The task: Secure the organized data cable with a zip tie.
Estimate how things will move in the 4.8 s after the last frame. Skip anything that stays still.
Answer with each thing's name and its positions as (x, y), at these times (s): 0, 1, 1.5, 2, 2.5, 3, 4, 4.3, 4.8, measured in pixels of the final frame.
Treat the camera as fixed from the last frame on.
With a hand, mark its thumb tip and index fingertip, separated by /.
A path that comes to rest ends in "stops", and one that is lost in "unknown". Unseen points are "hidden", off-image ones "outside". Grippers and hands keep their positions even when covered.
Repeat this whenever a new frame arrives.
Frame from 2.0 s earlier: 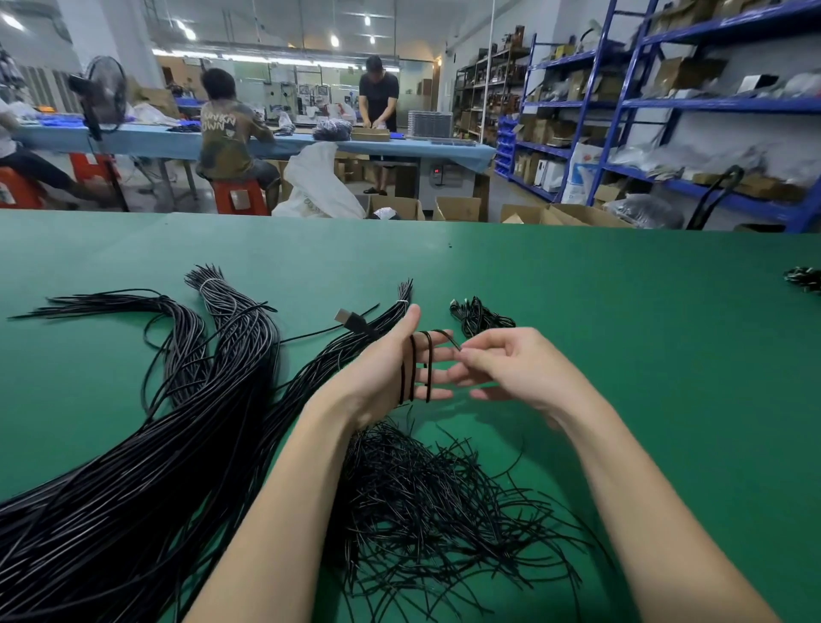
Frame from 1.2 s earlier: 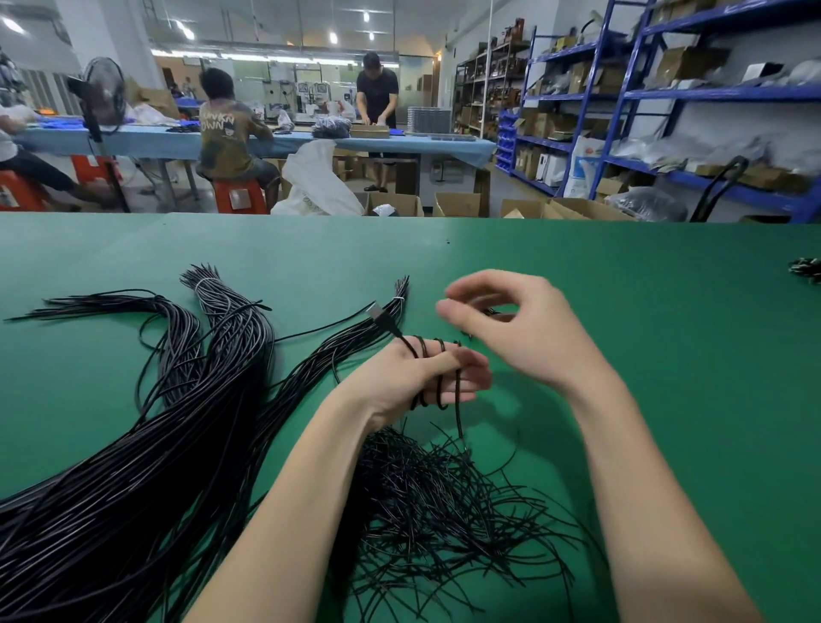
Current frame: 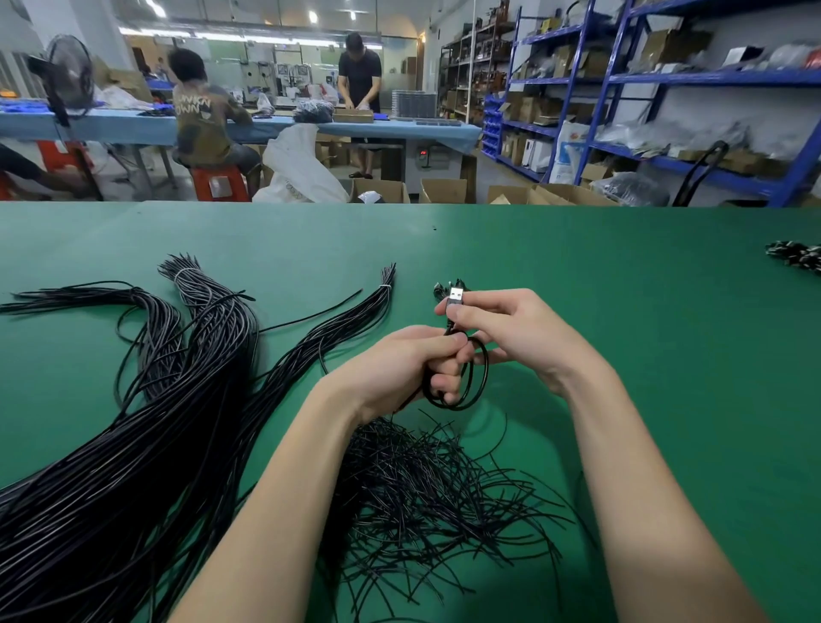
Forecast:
black USB data cable: (457, 366) (443, 357) (457, 362) (459, 349) (452, 348) (431, 319) (398, 309) (411, 312) (432, 320)
black twist tie: hidden hidden hidden hidden hidden hidden (429, 386) (464, 297) (422, 309)
left hand: (467, 338)/(463, 358) (460, 326)/(467, 335) (477, 342)/(485, 356) (465, 345)/(462, 344) (471, 338)/(474, 339) (443, 313)/(443, 313) (407, 305)/(410, 305) (421, 309)/(418, 310) (434, 325)/(439, 321)
right hand: (447, 308)/(436, 311) (451, 322)/(451, 315) (442, 316)/(462, 339) (458, 311)/(471, 333) (456, 307)/(449, 304) (425, 369)/(431, 374) (447, 373)/(446, 374) (473, 284)/(484, 281) (439, 321)/(432, 322)

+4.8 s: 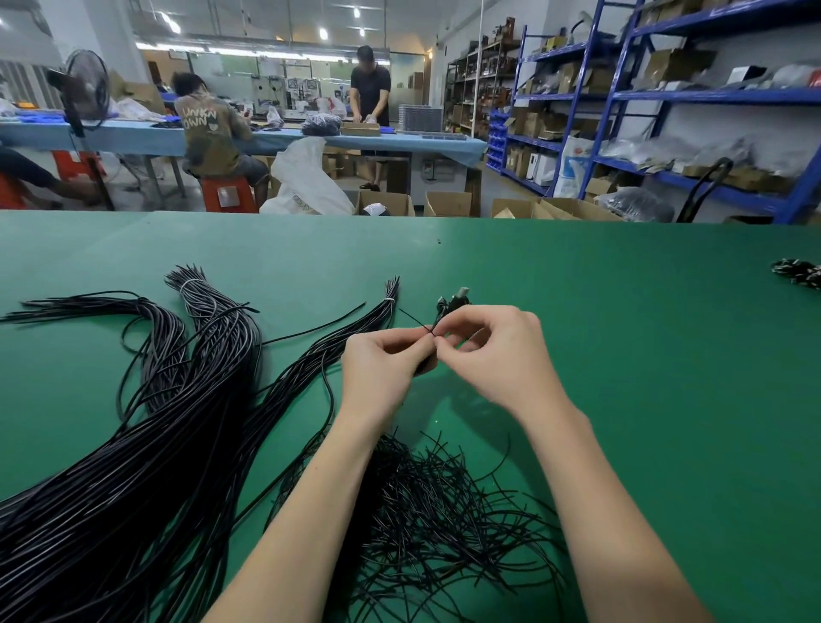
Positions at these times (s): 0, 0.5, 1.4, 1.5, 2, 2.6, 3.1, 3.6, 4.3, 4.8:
black USB data cable: (435, 338) (443, 334) (448, 334) (448, 332) (453, 335) (446, 342) (468, 389) (456, 386) (433, 341) (437, 347)
black twist tie: (425, 326) (443, 340) (450, 339) (449, 338) (457, 333) (446, 342) (468, 386) (451, 378) (439, 333) (442, 343)
left hand: (436, 342)/(442, 339) (442, 340)/(438, 329) (445, 350)/(449, 337) (444, 348)/(449, 335) (449, 336)/(456, 331) (442, 337)/(452, 335) (462, 381)/(479, 386) (448, 390)/(449, 388) (441, 341)/(436, 335) (441, 346)/(439, 341)
right hand: (441, 339)/(435, 339) (441, 342)/(449, 341) (448, 344)/(454, 342) (447, 344)/(451, 341) (455, 341)/(455, 335) (447, 354)/(457, 355) (477, 406)/(471, 389) (460, 370)/(472, 363) (456, 329)/(482, 344) (456, 344)/(473, 345)

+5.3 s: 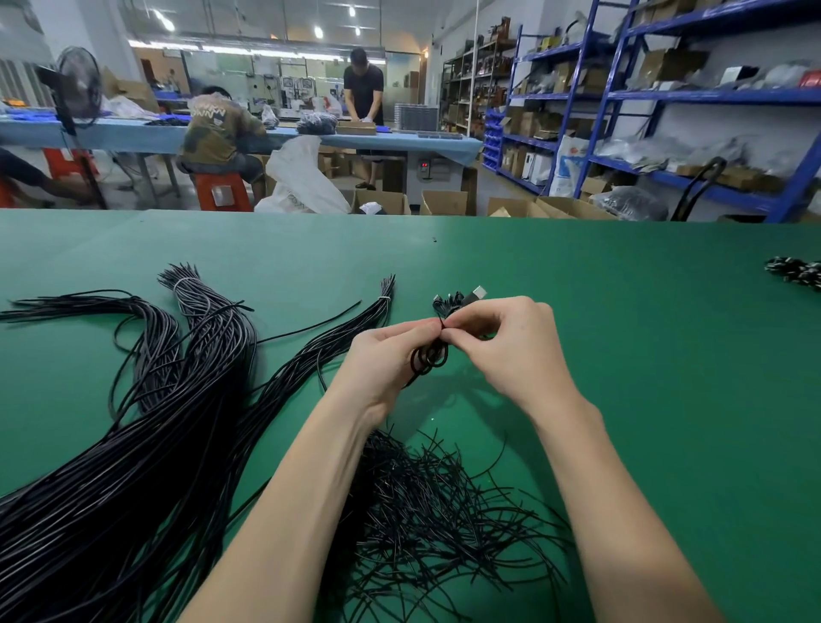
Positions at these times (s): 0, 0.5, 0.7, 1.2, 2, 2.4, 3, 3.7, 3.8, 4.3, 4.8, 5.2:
black USB data cable: (436, 340) (441, 340) (438, 339) (439, 332) (432, 329) (443, 339) (426, 327) (424, 336) (424, 336) (432, 323) (416, 318) (435, 321)
black twist tie: (441, 328) (442, 330) (439, 330) (443, 332) (437, 326) (451, 338) (433, 325) (430, 328) (431, 329) (441, 318) (422, 313) (444, 318)
left hand: (441, 330)/(445, 327) (441, 335)/(442, 339) (440, 335)/(442, 338) (444, 338)/(443, 324) (440, 330)/(441, 324) (452, 344)/(451, 322) (432, 326)/(436, 317) (431, 334)/(437, 334) (432, 337)/(437, 338) (437, 316)/(444, 307) (422, 314)/(430, 310) (439, 318)/(443, 306)
right hand: (442, 331)/(443, 327) (451, 333)/(448, 329) (445, 331)/(445, 328) (443, 333)/(446, 336) (439, 328)/(439, 323) (447, 342)/(447, 348) (436, 330)/(438, 324) (435, 341)/(434, 323) (434, 340)/(436, 326) (442, 322)/(438, 330) (427, 320)/(430, 314) (443, 328)/(441, 331)

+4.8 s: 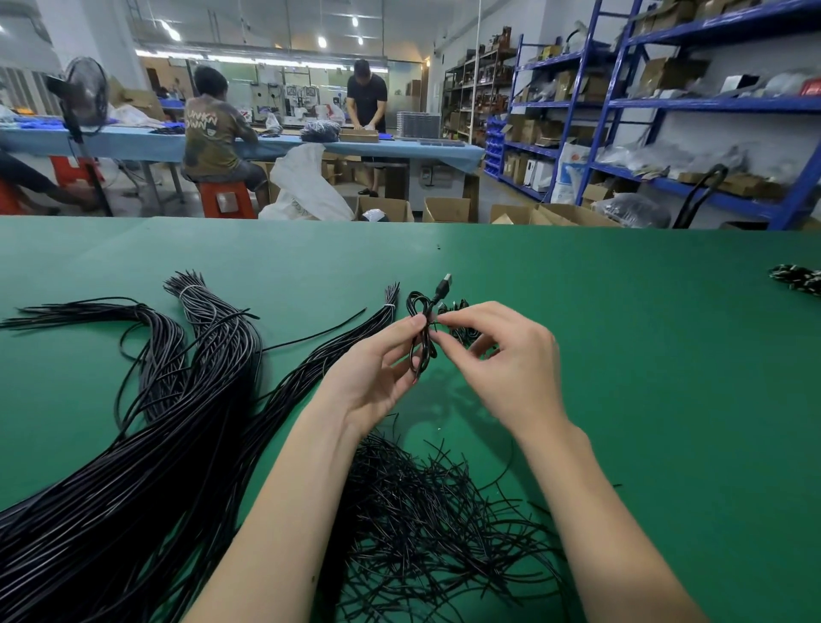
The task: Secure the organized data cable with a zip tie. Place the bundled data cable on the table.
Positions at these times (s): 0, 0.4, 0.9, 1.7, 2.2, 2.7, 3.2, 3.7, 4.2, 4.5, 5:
black USB data cable: (423, 328) (442, 331) (437, 334) (432, 333) (428, 338) (430, 339) (437, 335) (421, 346) (431, 338) (450, 321) (450, 327)
black twist tie: (430, 322) (451, 327) (442, 332) (441, 334) (434, 332) (436, 336) (440, 330) (423, 349) hidden hidden hidden
left hand: (430, 324)/(437, 320) (447, 328)/(451, 316) (442, 334)/(448, 323) (436, 330)/(441, 320) (432, 334)/(437, 338) (436, 338)/(437, 329) (440, 336)/(438, 329) (422, 351)/(421, 345) (410, 346)/(408, 347) (405, 347)/(407, 348) (406, 354)/(410, 362)
right hand: (435, 330)/(438, 323) (450, 338)/(449, 341) (446, 333)/(452, 331) (439, 333)/(441, 348) (438, 345)/(438, 331) (445, 340)/(438, 346) (443, 333)/(448, 308) (414, 363)/(429, 316) (437, 346)/(432, 337) (431, 340)/(447, 335) (422, 355)/(417, 352)

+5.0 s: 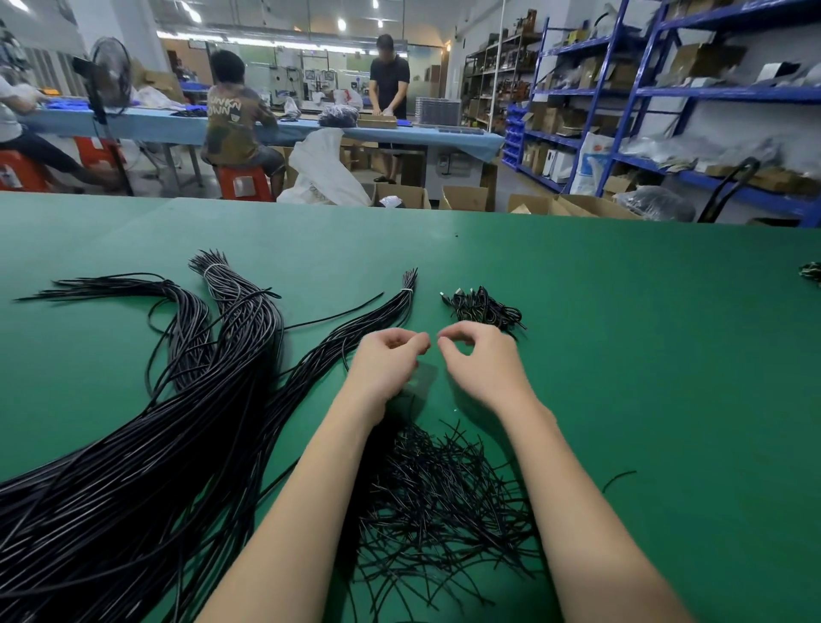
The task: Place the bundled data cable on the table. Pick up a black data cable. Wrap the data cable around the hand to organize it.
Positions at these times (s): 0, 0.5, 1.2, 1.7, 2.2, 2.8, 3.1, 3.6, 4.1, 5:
black USB data cable: hidden hidden (408, 333) (464, 311) (487, 359) (500, 342) (506, 346) (543, 347) (569, 340) (530, 335)
thin banded bundle of black cables: (341, 340) (341, 340) (341, 340) (341, 340) (336, 357) (357, 341) (350, 343) (352, 328) (353, 317) (345, 324)
left hand: (425, 336)/(429, 344) (392, 341)/(389, 344) (411, 308)/(416, 321) (440, 299)/(458, 361) (397, 311)/(430, 322) (443, 298)/(434, 310) (430, 315)/(407, 312) (420, 300)/(387, 307) (411, 293)/(378, 307) (391, 305)/(385, 308)
right hand: (440, 338)/(435, 335) (428, 374)/(424, 378) (400, 343)/(409, 329) (496, 317)/(502, 311) (502, 347)/(499, 344) (512, 303)/(504, 281) (505, 290)/(489, 271) (529, 277)/(508, 258) (558, 262)/(529, 240) (510, 287)/(487, 276)

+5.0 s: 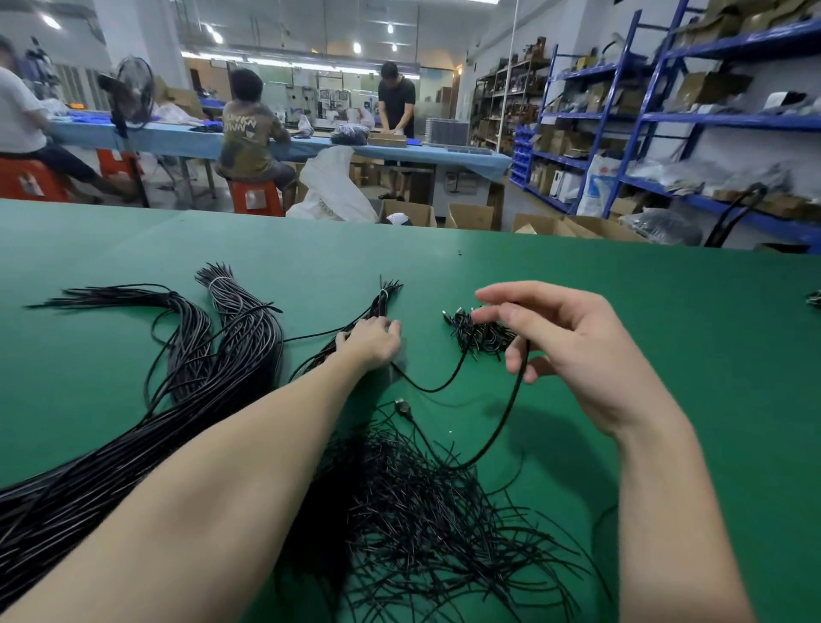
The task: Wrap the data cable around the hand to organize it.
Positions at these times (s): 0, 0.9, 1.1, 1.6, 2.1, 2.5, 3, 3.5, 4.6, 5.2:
black USB data cable: (523, 360) (520, 384) (500, 420) (464, 403) (438, 400) (419, 385) (417, 378) (409, 352) (399, 349) (434, 389)
thin banded bundle of black cables: (344, 340) (331, 356) stops
left hand: (391, 322)/(386, 325) (427, 331)/(434, 332) (446, 332)/(447, 328) (396, 299)/(448, 299) (421, 282)/(489, 299) (441, 297)/(501, 376) (431, 311)/(481, 367) (381, 286)/(453, 301) (370, 290)/(442, 314) (448, 319)/(497, 398)
right hand: (504, 311)/(482, 299) (529, 359)/(524, 355) (471, 355)/(485, 341) (456, 403)/(447, 417) (433, 404)/(421, 423) (442, 416)/(466, 426) (433, 321)/(450, 326) (418, 373)/(425, 411) (417, 361)/(417, 384) (474, 377)/(471, 379)

